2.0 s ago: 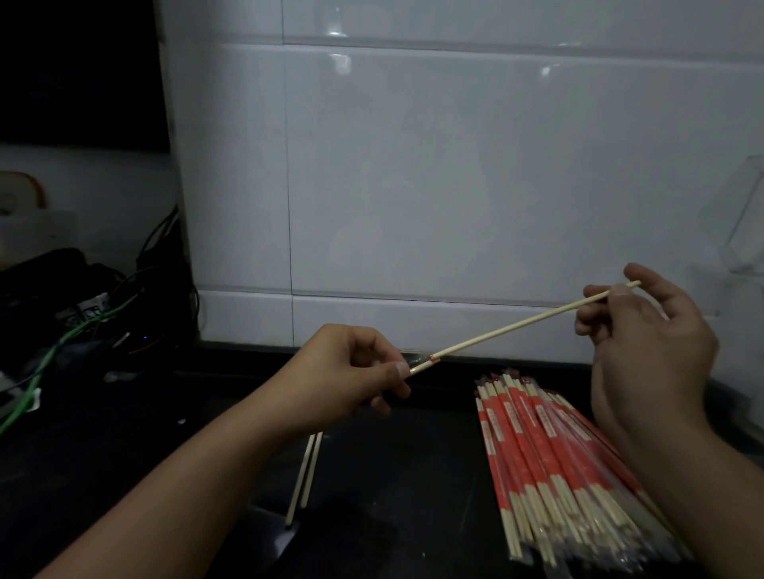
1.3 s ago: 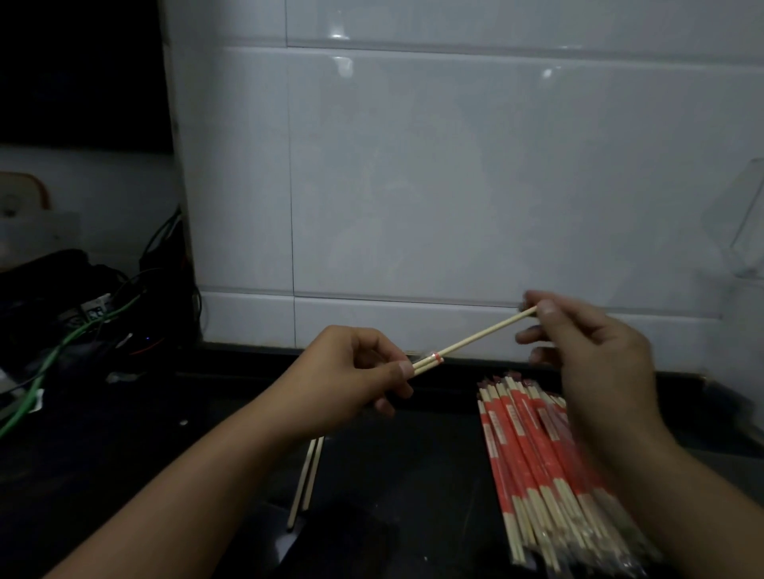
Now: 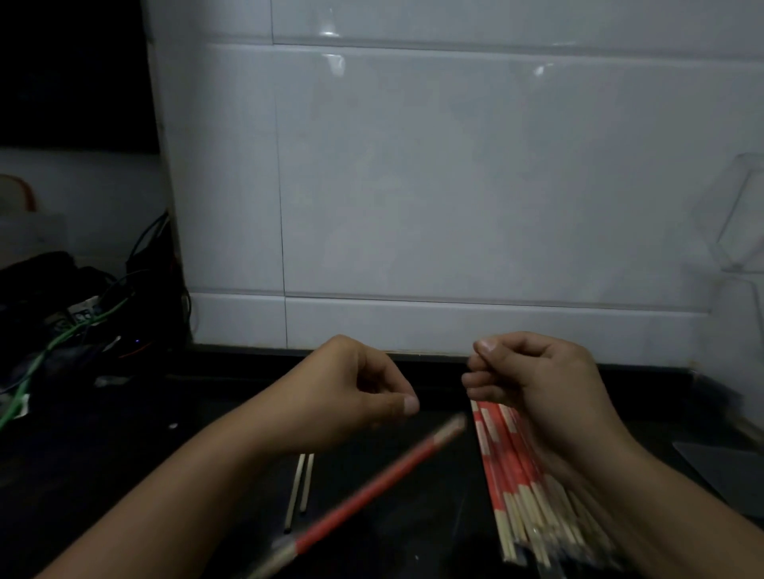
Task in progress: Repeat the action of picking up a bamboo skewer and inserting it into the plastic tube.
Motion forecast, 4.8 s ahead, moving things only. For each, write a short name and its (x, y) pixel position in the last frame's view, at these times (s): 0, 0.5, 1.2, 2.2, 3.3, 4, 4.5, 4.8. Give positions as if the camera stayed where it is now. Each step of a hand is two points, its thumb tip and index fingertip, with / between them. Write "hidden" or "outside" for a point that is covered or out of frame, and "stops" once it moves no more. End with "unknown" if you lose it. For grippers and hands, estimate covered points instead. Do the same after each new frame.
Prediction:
red and clear plastic sleeve: (361, 497) (362, 544) (392, 419) (395, 399) hidden hidden hidden hidden
red and clear plastic sleeve: hidden (211, 472) (211, 472) (211, 472) (285, 407) (352, 380) (372, 343) (384, 355)
bamboo skewer: (309, 468) (309, 468) (309, 468) (309, 468) (309, 468) (341, 445) (472, 348) (513, 323)
left hand: (418, 401)/(415, 407) (436, 528)/(404, 506) (437, 403)/(432, 402) (418, 370)/(420, 382) (285, 418)/(271, 409) (359, 364)/(373, 362) (372, 333)/(367, 343) (368, 347)/(373, 357)
right hand: (480, 343)/(473, 355) (450, 384)/(444, 395) (489, 330)/(476, 347) (493, 320)/(470, 334) (417, 416)/(401, 409) (335, 531)/(308, 520) (559, 291)/(550, 273) (610, 298)/(604, 283)

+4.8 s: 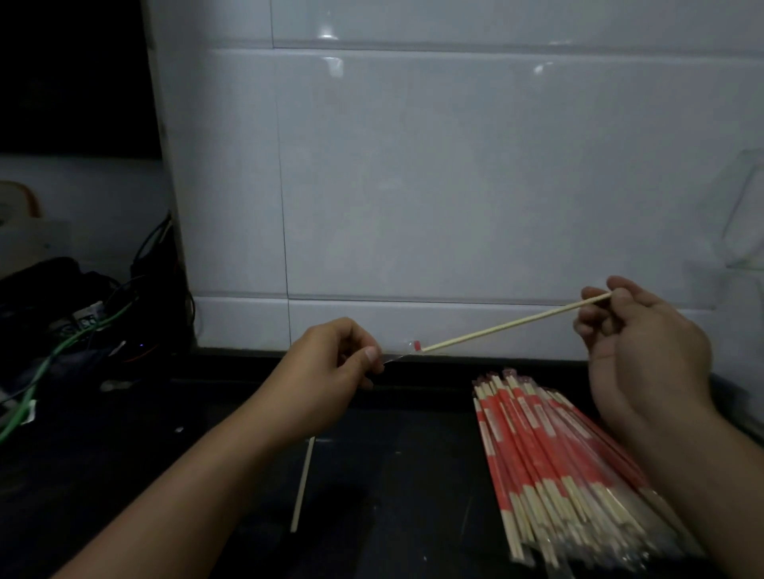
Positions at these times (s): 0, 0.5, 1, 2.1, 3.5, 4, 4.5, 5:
red and clear plastic sleeve: (389, 357) (403, 358) (396, 362) (348, 466) (401, 370) (404, 374) stops
bamboo skewer: (517, 322) (517, 321) (510, 323) (516, 319) (520, 321) (521, 320) (492, 338) hidden
left hand: (373, 348)/(378, 359) (402, 359)/(399, 381) (394, 357)/(394, 371) (397, 366)/(403, 376) (406, 373)/(401, 377) (408, 378)/(404, 382) (415, 380)/(413, 383) (409, 376)/(411, 383)
right hand: (614, 297)/(608, 281) (609, 293)/(602, 280) (608, 293)/(601, 278) (616, 289)/(608, 272) (618, 288)/(613, 272) (621, 288)/(616, 272) (585, 296)/(577, 282) (412, 401)/(407, 348)

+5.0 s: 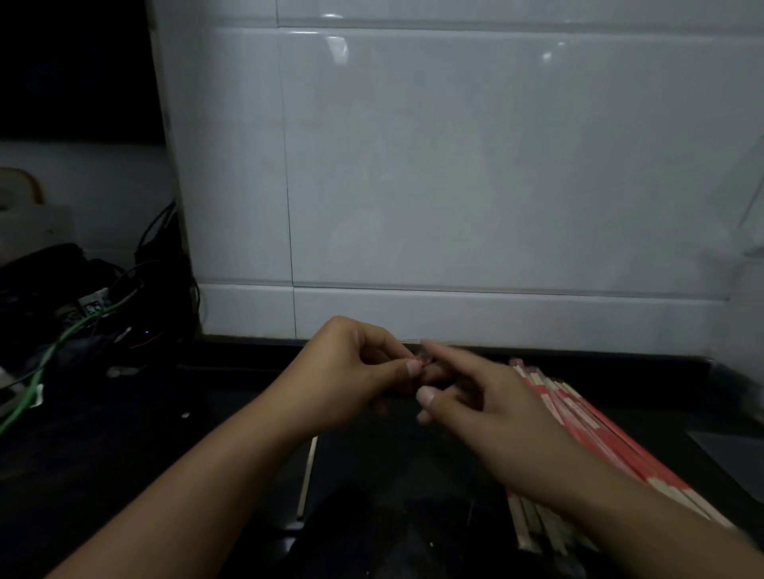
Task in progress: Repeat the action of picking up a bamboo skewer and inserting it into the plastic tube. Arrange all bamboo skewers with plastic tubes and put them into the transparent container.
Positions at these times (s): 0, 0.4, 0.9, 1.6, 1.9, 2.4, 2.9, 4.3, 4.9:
red and clear plastic sleeve: (412, 365) (393, 339) (380, 324) (406, 344) (418, 354) (416, 358) (417, 359) (375, 431) (420, 379)
bamboo skewer: (310, 457) (310, 457) (323, 444) (512, 307) (518, 312) (523, 316) (523, 315) (446, 368) hidden
left hand: (416, 363)/(418, 370) (397, 335)/(396, 347) (380, 319)/(382, 332) (405, 342)/(407, 350) (411, 354)/(415, 362) (412, 355)/(416, 362) (411, 358)/(417, 362) (432, 398)/(437, 367) (427, 386)/(432, 366)
right hand: (419, 388)/(414, 335) (314, 535)/(257, 507) (353, 506)/(294, 491) (622, 265)/(617, 259) (624, 275)/(621, 268) (624, 273)/(621, 266) (628, 274)/(624, 266) (471, 339)/(469, 322) (463, 349)/(472, 323)

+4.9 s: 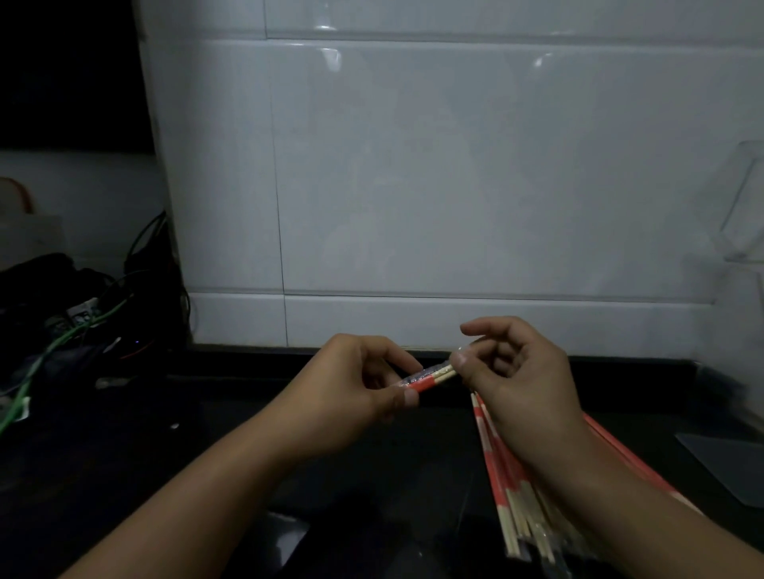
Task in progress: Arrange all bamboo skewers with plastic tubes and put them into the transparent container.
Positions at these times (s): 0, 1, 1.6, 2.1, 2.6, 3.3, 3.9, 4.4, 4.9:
red and clear plastic sleeve: (408, 387) (451, 352) (626, 377) (505, 451) hidden hidden hidden hidden hidden
bundle of red-sleeved skewers: (523, 480) (523, 480) (523, 480) (516, 468) (519, 460) (517, 424) (535, 409) (509, 383) (494, 375)
left hand: (416, 394)/(420, 374) (384, 370)/(382, 347) (503, 378)/(516, 385) (495, 396)/(470, 447) (540, 420)/(558, 443) (540, 389)/(552, 444) (590, 401)/(552, 371) (640, 364)/(545, 283) (578, 363)/(548, 332)
right hand: (451, 357)/(459, 330) (520, 303)/(513, 306) (668, 226)/(654, 231) (499, 341)/(504, 360) (541, 439)/(567, 424) (525, 407)/(535, 419) (527, 395)/(527, 407) (510, 363)/(505, 349) (489, 386)/(490, 366)

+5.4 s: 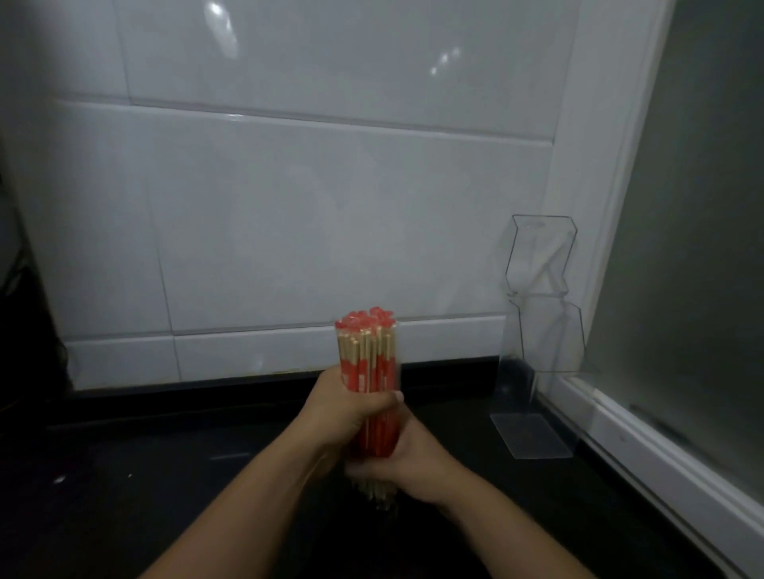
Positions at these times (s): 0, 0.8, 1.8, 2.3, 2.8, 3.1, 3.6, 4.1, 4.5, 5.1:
bundle of red-sleeved skewers: (372, 405) (385, 419) (583, 258) (572, 285) (565, 292) (570, 262) (549, 362) (512, 370) (448, 366) (456, 368)
transparent lidded container: (541, 370) (541, 370) (541, 370) (541, 370) (541, 370) (541, 370) (541, 370) (509, 370) (453, 366) (451, 368)
left hand: (402, 403)/(393, 378) (417, 406)/(409, 382) (589, 287)/(560, 245) (580, 306)/(548, 262) (572, 312)/(542, 266) (576, 281)/(543, 238) (567, 338)/(540, 289) (524, 351)/(489, 252) (466, 355)/(437, 256) (473, 356)/(410, 276)
right hand: (343, 471)/(364, 400) (347, 363)/(361, 338) (560, 206)/(571, 187) (549, 234)/(560, 213) (543, 240)/(557, 225) (546, 210)/(552, 193) (526, 307)/(537, 298) (481, 317)/(494, 303) (423, 327)/(440, 270) (450, 319)/(504, 282)

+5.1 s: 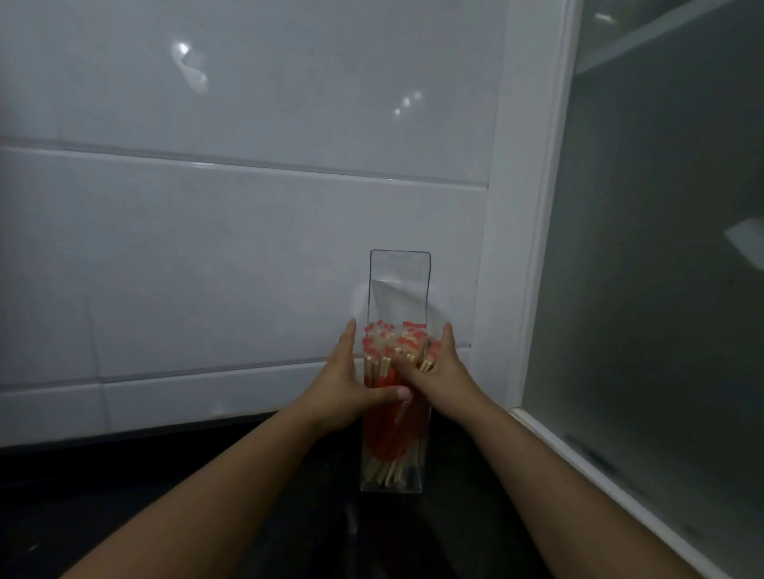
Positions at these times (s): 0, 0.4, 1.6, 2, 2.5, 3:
bundle of red-sleeved skewers: (395, 408) (375, 410) (375, 417) (375, 421) (374, 423) (380, 415)
transparent lidded container: (395, 406) (375, 411) (371, 415) (374, 420) (371, 425) (379, 417)
left hand: (410, 395)/(353, 315) (379, 380)/(352, 324) (406, 364)/(362, 354) (402, 379)/(373, 358) (389, 417)/(360, 325) (379, 386)/(352, 331)
right hand: (389, 358)/(444, 319) (370, 361)/(376, 349) (422, 264)/(385, 286) (366, 344)/(369, 320) (369, 392)/(384, 312) (398, 381)/(389, 368)

